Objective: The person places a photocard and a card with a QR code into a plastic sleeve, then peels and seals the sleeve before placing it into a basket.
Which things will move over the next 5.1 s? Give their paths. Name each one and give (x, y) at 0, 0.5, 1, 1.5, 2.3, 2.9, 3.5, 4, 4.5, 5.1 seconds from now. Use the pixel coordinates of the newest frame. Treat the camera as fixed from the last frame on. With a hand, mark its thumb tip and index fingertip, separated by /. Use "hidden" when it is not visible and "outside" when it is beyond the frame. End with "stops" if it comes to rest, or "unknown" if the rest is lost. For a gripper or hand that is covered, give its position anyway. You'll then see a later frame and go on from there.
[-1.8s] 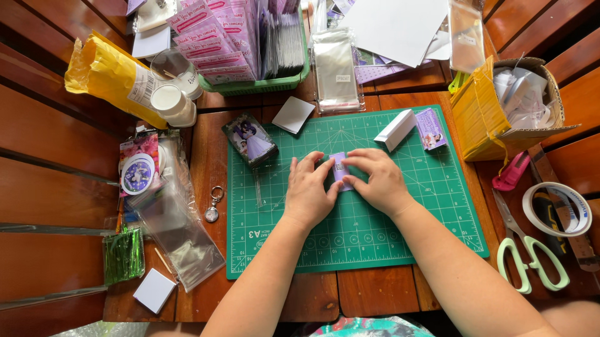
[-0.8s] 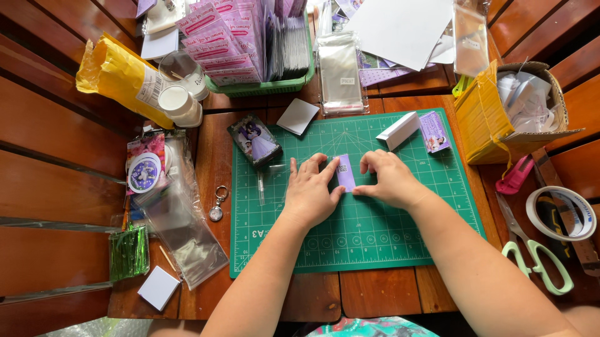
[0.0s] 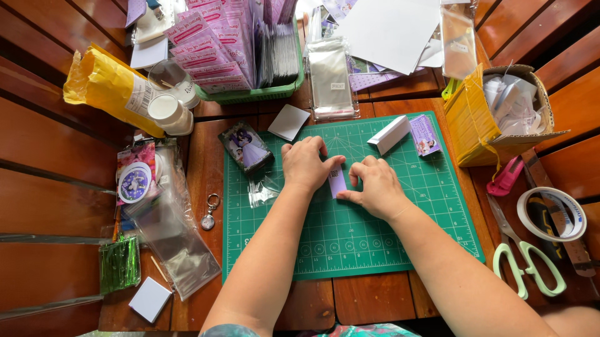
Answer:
purple card with QR code: (337, 181) (334, 175) (326, 170) (319, 229) (336, 229) (339, 231) (341, 233) (339, 233) (336, 230) (329, 232)
clear plastic sleeve: (283, 187) (301, 183) (279, 196) (318, 186) (328, 209) (332, 209) (334, 208) (331, 210) (330, 198) (328, 193)
photocard with black back: (246, 147) (246, 147) (246, 147) (246, 147) (244, 141) (243, 143) (247, 146) (252, 144) (245, 143) (363, 107)
left hand: (342, 159)/(322, 157) (330, 136)/(324, 147) (312, 177)/(319, 187) (309, 158)/(312, 147) (307, 163)/(315, 157) (268, 214)/(276, 208) (268, 220)/(275, 214) (309, 166)/(315, 162) (326, 162)/(332, 158) (321, 161)/(330, 159)
right hand: (339, 196)/(357, 185) (331, 184)/(344, 166) (325, 181)/(329, 169) (329, 236)/(316, 232) (257, 167)/(254, 159) (260, 165)/(249, 155) (244, 152)/(231, 132) (256, 151)/(233, 124) (258, 139)/(248, 128) (371, 115)/(375, 93)

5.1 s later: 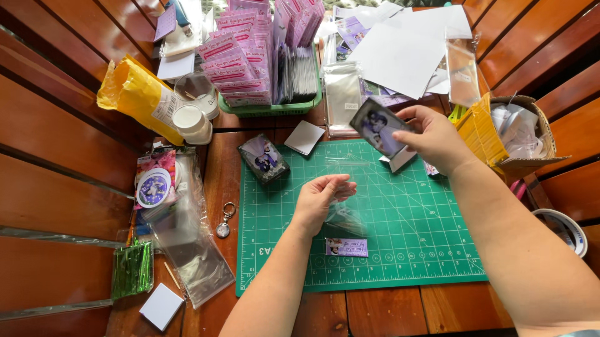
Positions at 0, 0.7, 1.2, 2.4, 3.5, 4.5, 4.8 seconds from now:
purple card with QR code: (346, 247) (347, 248) (345, 248) (345, 242) (347, 231) stops
clear plastic sleeve: (346, 208) (346, 212) (347, 210) (345, 204) (346, 193) stops
photocard with black back: (382, 128) (364, 151) (361, 159) (345, 173) (346, 185) stops
left hand: (340, 177)/(349, 176) (343, 180)/(349, 177) (344, 181)/(347, 180) (338, 172)/(341, 178) (350, 186)/(348, 183) stops
right hand: (391, 136)/(394, 115) (373, 141)/(364, 126) (361, 143)/(350, 129) (336, 156)/(333, 142) (347, 159)/(348, 156) (351, 168)/(350, 159) (347, 168)/(346, 160)

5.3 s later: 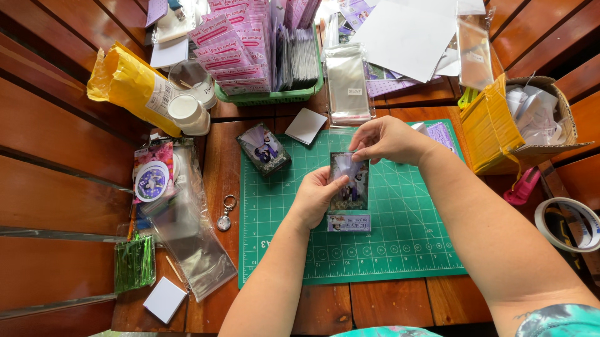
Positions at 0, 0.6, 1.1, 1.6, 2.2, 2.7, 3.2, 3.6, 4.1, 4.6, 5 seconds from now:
purple card with QR code: (349, 223) (349, 223) (349, 223) (350, 223) (350, 219) (349, 211) (358, 219) (309, 251) (356, 247) stops
clear plastic sleeve: (349, 184) (351, 185) (350, 186) (350, 185) (348, 182) (339, 173) (349, 178) (331, 205) (353, 207) stops
photocard with black back: (349, 181) (351, 184) (350, 185) (350, 185) (348, 183) (339, 172) (348, 179) (331, 207) (353, 208) stops
thin adhesive backing strip: (347, 132) (348, 132) (348, 133) (347, 132) hidden hidden hidden hidden hidden hidden (337, 165)
left hand: (354, 176)/(352, 173) (356, 177)/(353, 175) (357, 177)/(354, 175) (354, 177)/(353, 174) (352, 174)/(350, 170) (338, 164)/(336, 160) (332, 164)/(330, 149) (343, 185)/(358, 167) (316, 154)/(351, 155) (336, 164)/(341, 155) (333, 157)/(340, 155)
right hand: (353, 161)/(351, 151) (354, 164)/(349, 155) (352, 165)/(349, 156) (354, 164)/(351, 156) (353, 156)/(343, 124) (344, 206)/(344, 188) (363, 173)/(350, 179) (353, 181)/(336, 160) (362, 190)/(366, 182) (357, 159)/(359, 149) (341, 161)/(342, 157)

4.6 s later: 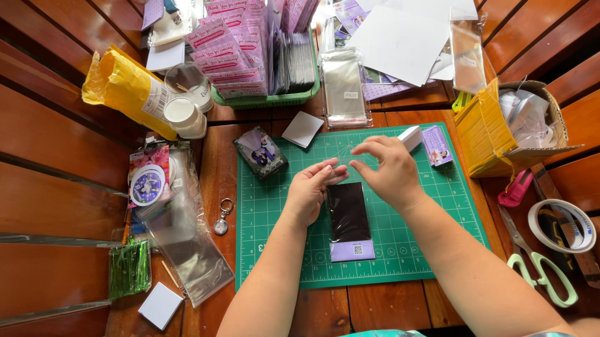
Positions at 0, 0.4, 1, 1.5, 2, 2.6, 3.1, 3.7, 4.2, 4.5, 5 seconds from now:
purple card with QR code: (352, 250) (352, 251) (352, 252) (352, 252) (354, 252) (355, 250) (349, 229) (355, 207) (323, 180) (320, 178) (344, 208)
clear plastic sleeve: (348, 211) (348, 213) (348, 213) (347, 214) (348, 214) (349, 212) (351, 196) (362, 175) (351, 170) (347, 170) (365, 178)
photocard with black back: (348, 212) (348, 213) (348, 213) (347, 214) (348, 213) (349, 212) (351, 193) (363, 170) (354, 170) (350, 169) (367, 176)
thin adhesive backing strip: hidden (333, 169) (332, 169) (374, 121) (525, 104) hidden hidden hidden hidden hidden hidden
left hand: (332, 167)/(337, 159) (329, 160)/(336, 159) (341, 183)/(338, 161) (338, 186)/(336, 162) (339, 184)/(340, 164) (339, 183)/(338, 161) (337, 173)/(335, 159) (354, 201)/(355, 180) (326, 170)/(325, 166) (322, 166)/(320, 165) (339, 180)/(336, 186)
right hand: (353, 163)/(354, 153) (337, 165)/(338, 160) (335, 159)/(342, 160) (381, 120)/(382, 123) (532, 121)/(532, 121) (478, 121)/(473, 118) (359, 172)/(358, 165) (378, 150)/(379, 143) (383, 164)/(379, 157) (378, 165)/(376, 159) (388, 157)/(388, 149)

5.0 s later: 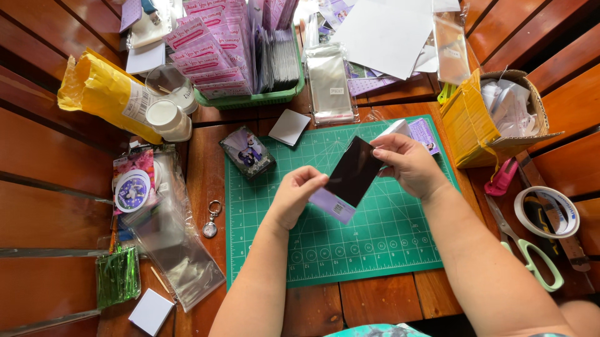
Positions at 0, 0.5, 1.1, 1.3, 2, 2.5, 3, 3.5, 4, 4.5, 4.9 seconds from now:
purple card with QR code: (333, 205) (337, 213) (342, 209) (342, 208) (343, 211) (344, 212) (343, 221) (346, 230) (346, 232) (346, 236) (348, 240)
clear plastic sleeve: (352, 173) (338, 178) (344, 175) (344, 174) (346, 176) (346, 179) (342, 187) (342, 195) (341, 199) (342, 201) (343, 203)
photocard with black back: (354, 171) (339, 175) (345, 170) (345, 169) (347, 172) (346, 175) (342, 184) (342, 193) (340, 196) stops
left hand: (327, 177)/(324, 183) (336, 177)/(336, 168) (345, 204)/(343, 182) (346, 203)/(344, 182) (347, 201)/(347, 186) (343, 186)/(345, 188) (330, 176)/(332, 165) (325, 172)/(327, 162) stops
right hand: (375, 152)/(375, 143) (358, 150)/(357, 140) (361, 154)/(363, 142) (362, 154)/(364, 141) (362, 155)/(362, 141) (361, 157)/(360, 143) (355, 166)/(353, 152) (353, 171)/(349, 159) (349, 168)/(350, 163) (353, 169)/(353, 164) (356, 169)/(355, 162)

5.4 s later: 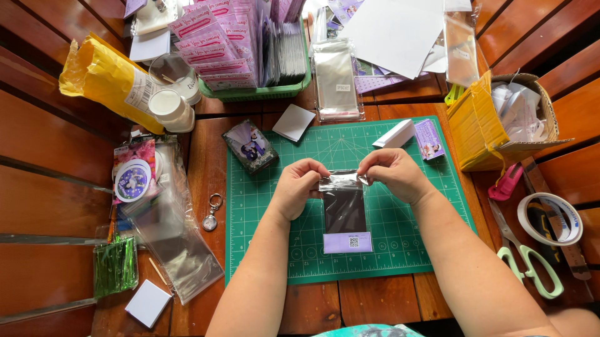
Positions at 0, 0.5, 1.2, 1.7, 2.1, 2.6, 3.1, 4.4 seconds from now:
purple card with QR code: (348, 242) (346, 240) (344, 229) (347, 229) (337, 228) (321, 227) (330, 222) (332, 223)
clear plastic sleeve: (345, 211) (343, 209) (343, 200) (345, 200) (339, 199) (328, 199) (333, 192) (336, 194)
photocard with black back: (344, 202) (343, 202) (342, 192) (344, 192) (339, 192) (330, 191) (334, 185) (338, 187)
left hand: (320, 178)/(327, 173) (335, 180)/(328, 175) (331, 178)/(340, 164) (332, 199)/(338, 163) (334, 188)/(335, 164) (333, 193)/(332, 161) (331, 192)/(330, 151) (331, 193)/(338, 154)
right hand: (363, 175)/(359, 169) (350, 179)/(358, 176) (355, 171)/(355, 167) (346, 185)/(350, 166) (355, 198)/(351, 165) (354, 193)/(350, 170) (351, 197)/(349, 167) (355, 170)/(355, 170)

